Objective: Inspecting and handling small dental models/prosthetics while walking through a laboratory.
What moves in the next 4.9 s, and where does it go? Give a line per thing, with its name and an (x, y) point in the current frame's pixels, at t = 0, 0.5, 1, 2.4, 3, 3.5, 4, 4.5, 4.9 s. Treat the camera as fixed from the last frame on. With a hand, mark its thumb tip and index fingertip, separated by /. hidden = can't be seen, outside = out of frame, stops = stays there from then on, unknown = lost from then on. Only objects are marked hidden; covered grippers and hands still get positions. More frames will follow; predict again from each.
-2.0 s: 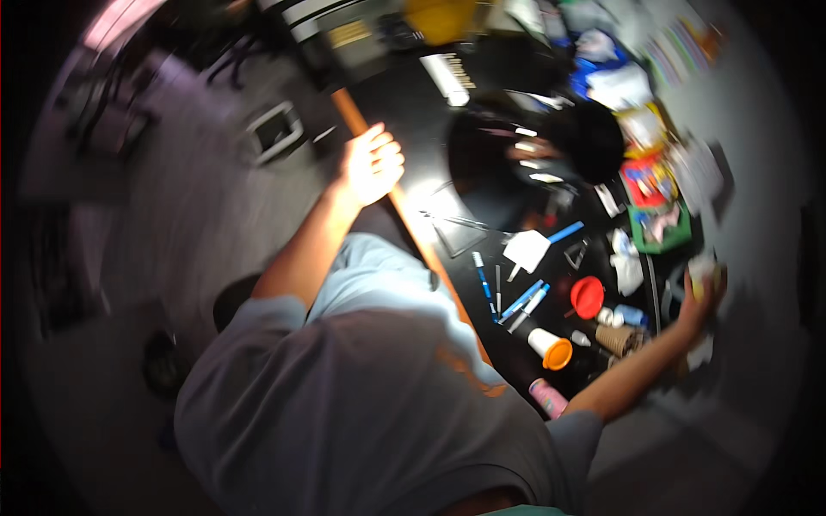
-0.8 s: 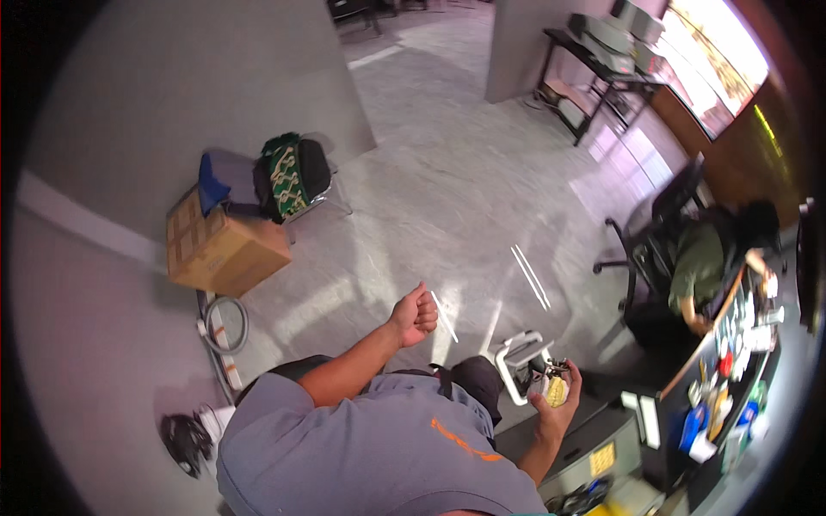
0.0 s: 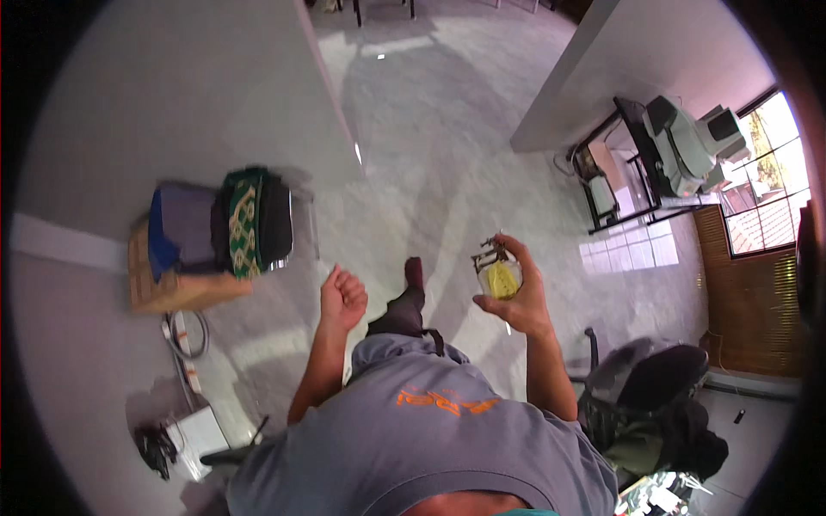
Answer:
metal articulator with yellow dental model: (498, 273) (514, 73) outside outside outside outside outside stops
left hand: (337, 263)/(336, 285) (412, 44)/(408, 55) (362, 37)/(365, 40) outside (232, 9)/(238, 4) (215, 12)/(221, 8) (223, 2)/outside outside outside
right hand: (481, 295)/(502, 237) (501, 96)/(510, 80) (457, 2)/outside outside outside outside outside stops

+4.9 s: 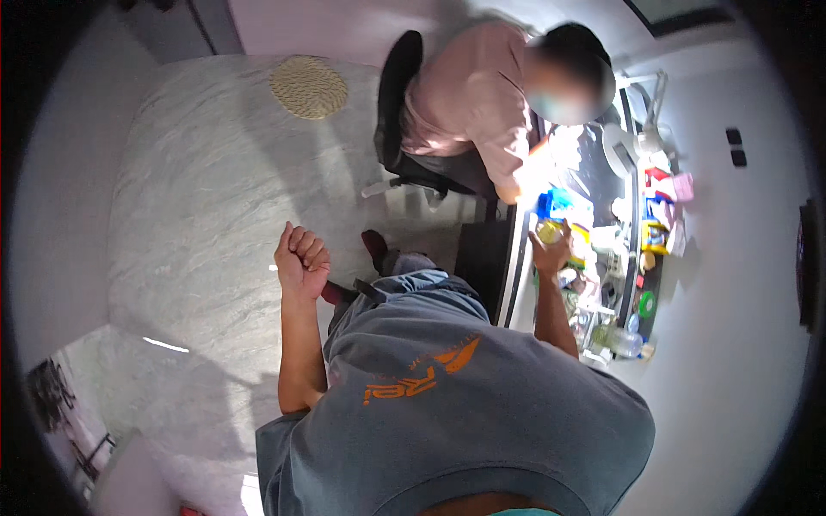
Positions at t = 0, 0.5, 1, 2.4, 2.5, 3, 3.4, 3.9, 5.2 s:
metal articulator with yellow dental model: (550, 232) (528, 267) (525, 261) (526, 280) stops
small ivory dental bridge pieces: hidden hidden hidden (284, 273) (285, 274) (272, 286) (273, 286) (257, 296) hidden
left hand: (289, 221)/(291, 248) (310, 215)/(307, 240) (309, 239)/(306, 266) (258, 252)/(284, 220) (255, 254)/(282, 221) (241, 272)/(263, 238) (242, 272)/(259, 239) (225, 283)/(239, 249) (242, 280)/(251, 306)
right hand: (534, 233)/(566, 220) (514, 265)/(546, 255) (517, 253)/(547, 251) (290, 273)/(281, 266) (290, 273)/(282, 267) (277, 284)/(267, 279) (281, 285)/(274, 280) (261, 298)/(259, 291) (559, 176)/(563, 177)

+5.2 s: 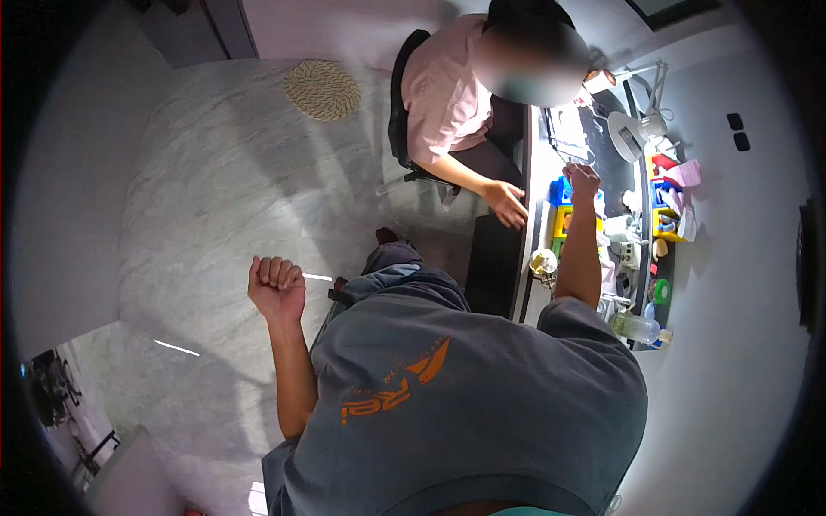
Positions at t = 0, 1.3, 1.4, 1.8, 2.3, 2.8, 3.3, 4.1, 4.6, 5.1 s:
left hand: (255, 254)/(262, 280) (253, 259)/(260, 281) (250, 261)/(256, 284) (247, 255)/(251, 278) (233, 280)/(245, 299) (177, 252)/(189, 275) (178, 252)/(188, 269) (147, 252)/(155, 268) (142, 247)/(147, 260) (99, 253)/(101, 243)
right hand: (568, 164)/(572, 165) (546, 180)/(547, 188) (549, 185)/(552, 190) (551, 258)/(556, 252) (378, 231)/(379, 228) (350, 206)/(350, 204) (252, 140)/(252, 138) (231, 183)/(231, 177) (167, 221)/(166, 218) (133, 217)/(130, 215)

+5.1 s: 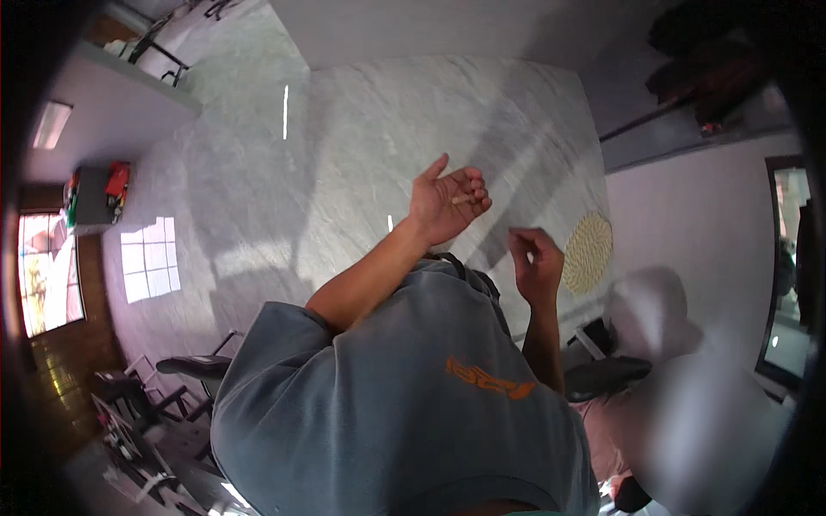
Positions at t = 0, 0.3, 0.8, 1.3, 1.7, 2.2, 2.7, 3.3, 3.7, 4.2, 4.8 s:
small ivory dental bridge pieces: (462, 199) (468, 203) (500, 233) (530, 263) (552, 287) (545, 266) (559, 260) (559, 263) (557, 265) hidden hidden
left hand: (448, 157)/(472, 177) (458, 152)/(507, 170) (488, 181)/(525, 204) (547, 232)/(568, 263) (558, 261)/(574, 293) (559, 235)/(582, 266) (571, 224)/(601, 257) (571, 224)/(603, 259) (568, 226)/(595, 261) (554, 227)/(586, 257) (525, 204)/(500, 218)
right hand: (511, 238)/(512, 232) (488, 214)/(485, 199) (479, 244)/(480, 236) (528, 267)/(538, 256) (549, 290)/(572, 282) (545, 269)/(572, 260) (555, 264)/(591, 257) (552, 269)/(597, 259) (551, 268)/(577, 258) (532, 271)/(543, 261) (591, 335)/(597, 333)

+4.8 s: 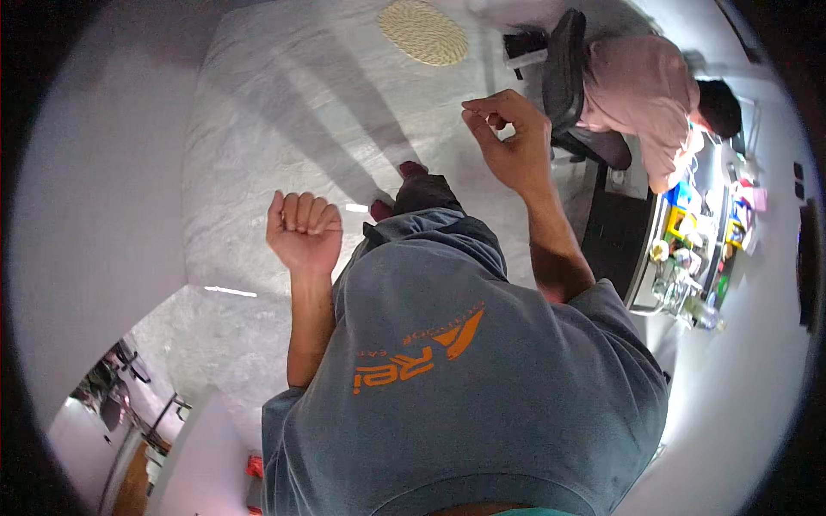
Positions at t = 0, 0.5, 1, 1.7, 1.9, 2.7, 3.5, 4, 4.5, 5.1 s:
right hand: (470, 121)/(470, 111) (474, 218)/(459, 228) (473, 221)/(461, 228) (483, 218)/(471, 227) (486, 219)/(474, 227) (479, 217)/(469, 221) (490, 211)/(482, 213) (498, 197)/(493, 199) (499, 199)/(494, 199) (516, 229)/(509, 230)

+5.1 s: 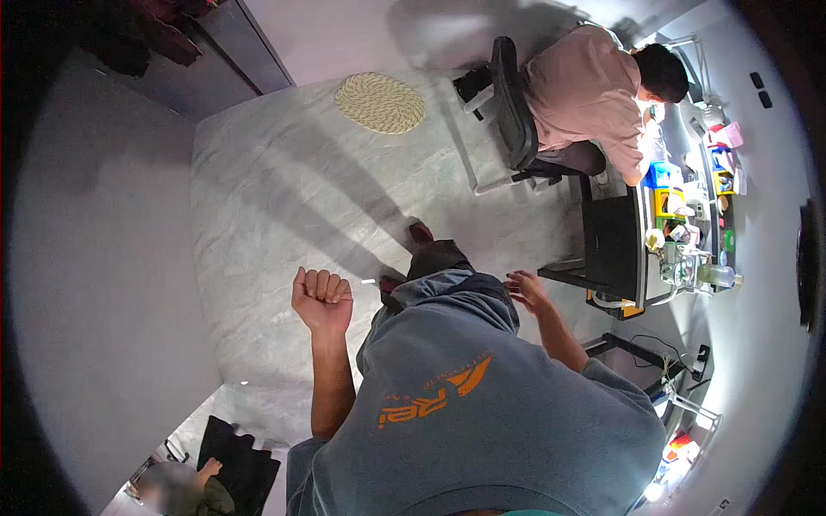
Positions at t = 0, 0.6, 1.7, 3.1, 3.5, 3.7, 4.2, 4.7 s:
left hand: (300, 268)/(310, 296) (329, 212)/(332, 242) (394, 294)/(397, 287) (322, 266)/(334, 290) (270, 311)/(292, 321) (205, 300)/(221, 313) (164, 275)/(173, 289) (119, 227)/(125, 235)
right hand: (510, 274)/(505, 276) (496, 241)/(493, 235) (502, 232)/(506, 226) (431, 183)/(430, 181) (292, 221)/(290, 219) (242, 251)/(242, 249) (181, 230)/(185, 228) (120, 181)/(122, 180)

